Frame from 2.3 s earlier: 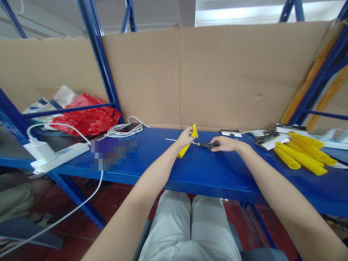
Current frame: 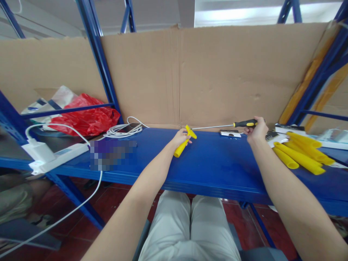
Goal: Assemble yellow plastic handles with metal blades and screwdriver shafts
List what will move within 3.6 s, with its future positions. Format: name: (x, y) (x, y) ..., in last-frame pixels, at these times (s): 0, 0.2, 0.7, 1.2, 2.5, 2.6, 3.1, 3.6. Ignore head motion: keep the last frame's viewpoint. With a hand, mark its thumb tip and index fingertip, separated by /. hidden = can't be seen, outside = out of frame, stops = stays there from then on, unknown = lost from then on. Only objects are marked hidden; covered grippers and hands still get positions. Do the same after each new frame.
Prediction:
black and yellow screwdriver: (234, 125) (234, 125) (232, 123) (230, 125) (227, 127) stops
right hand: (253, 115)/(257, 121) (252, 116)/(257, 122) (248, 114)/(254, 118) (248, 113)/(252, 122) (244, 118)/(248, 126) stops

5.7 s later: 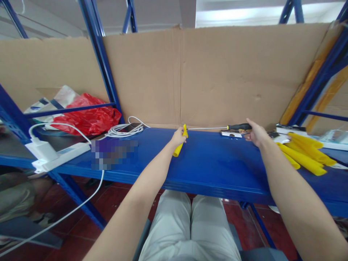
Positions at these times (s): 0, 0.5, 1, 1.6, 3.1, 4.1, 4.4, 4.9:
yellow T-shaped scraper handle: (181, 142) (182, 142) (188, 143) (197, 143) (190, 146) (225, 140) (231, 140) (231, 138)
black and yellow screwdriver: hidden (231, 128) (210, 138) (201, 145) stops

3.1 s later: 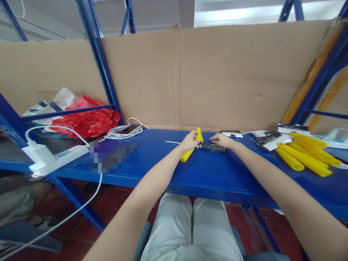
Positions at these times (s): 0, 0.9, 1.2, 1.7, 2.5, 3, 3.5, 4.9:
yellow T-shaped scraper handle: (191, 147) (226, 141) (232, 140) (232, 138) (196, 141) (198, 142) stops
thin metal blade: hidden hidden hidden hidden hidden (223, 140) (246, 143) hidden
left hand: (199, 141)/(200, 135) (232, 135)/(231, 132) (236, 135)/(235, 134) (236, 135)/(237, 133) (201, 139)/(213, 134) (205, 142)/(217, 139) stops
right hand: (213, 142)/(210, 142) (238, 141)/(236, 141) (247, 133)/(244, 132) (247, 140)/(242, 138) (237, 142)/(233, 143) (216, 138)/(217, 141) (246, 144)/(248, 147) (222, 132)/(221, 137)

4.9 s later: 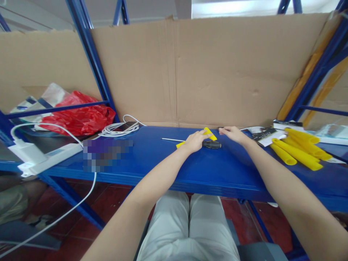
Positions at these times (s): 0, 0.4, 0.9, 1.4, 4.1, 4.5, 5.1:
yellow T-shaped scraper handle: (194, 140) (195, 140) (195, 139) (200, 135) (213, 135) stops
small yellow clamp plate: (210, 133) (212, 133) (221, 127) (223, 137) (219, 138) stops
left hand: (201, 140)/(212, 135) (201, 139)/(215, 134) (200, 137)/(210, 127) (204, 131)/(206, 128) (200, 133)/(203, 128) (202, 136)/(206, 131) (201, 136)/(206, 131)
right hand: (218, 128)/(217, 134) (213, 134)/(208, 130) (220, 131)/(218, 129) (223, 138)/(222, 136) (238, 126)/(236, 126) unknown

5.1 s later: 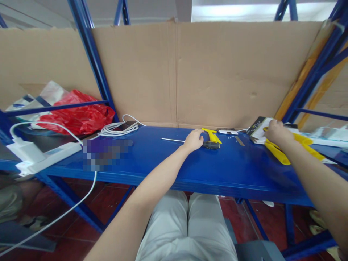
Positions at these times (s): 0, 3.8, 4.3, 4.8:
left hand: (201, 136)/(205, 132) (195, 133)/(186, 124) stops

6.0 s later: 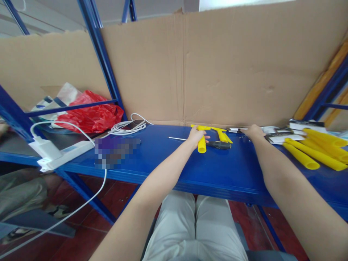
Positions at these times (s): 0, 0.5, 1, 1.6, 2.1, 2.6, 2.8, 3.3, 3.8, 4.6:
black and yellow screwdriver: (207, 143) (207, 143) (207, 143) (207, 143) (207, 143) (206, 144) (213, 137) (236, 126) (238, 125) (239, 126)
yellow T-shaped scraper handle: (202, 140) (200, 139) (198, 140) (195, 140) (195, 141) (194, 140) (195, 140) (189, 139) stops
left hand: (207, 132)/(198, 124) (202, 131)/(204, 130) unknown
right hand: (239, 131)/(246, 130) (232, 128)/(232, 132) (218, 149)/(215, 141) (216, 140)/(216, 140) (215, 140)/(214, 140) (219, 149)/(217, 144) (226, 140)/(223, 135) (248, 126)/(244, 122) (249, 126)/(246, 122) (253, 127)/(249, 123)

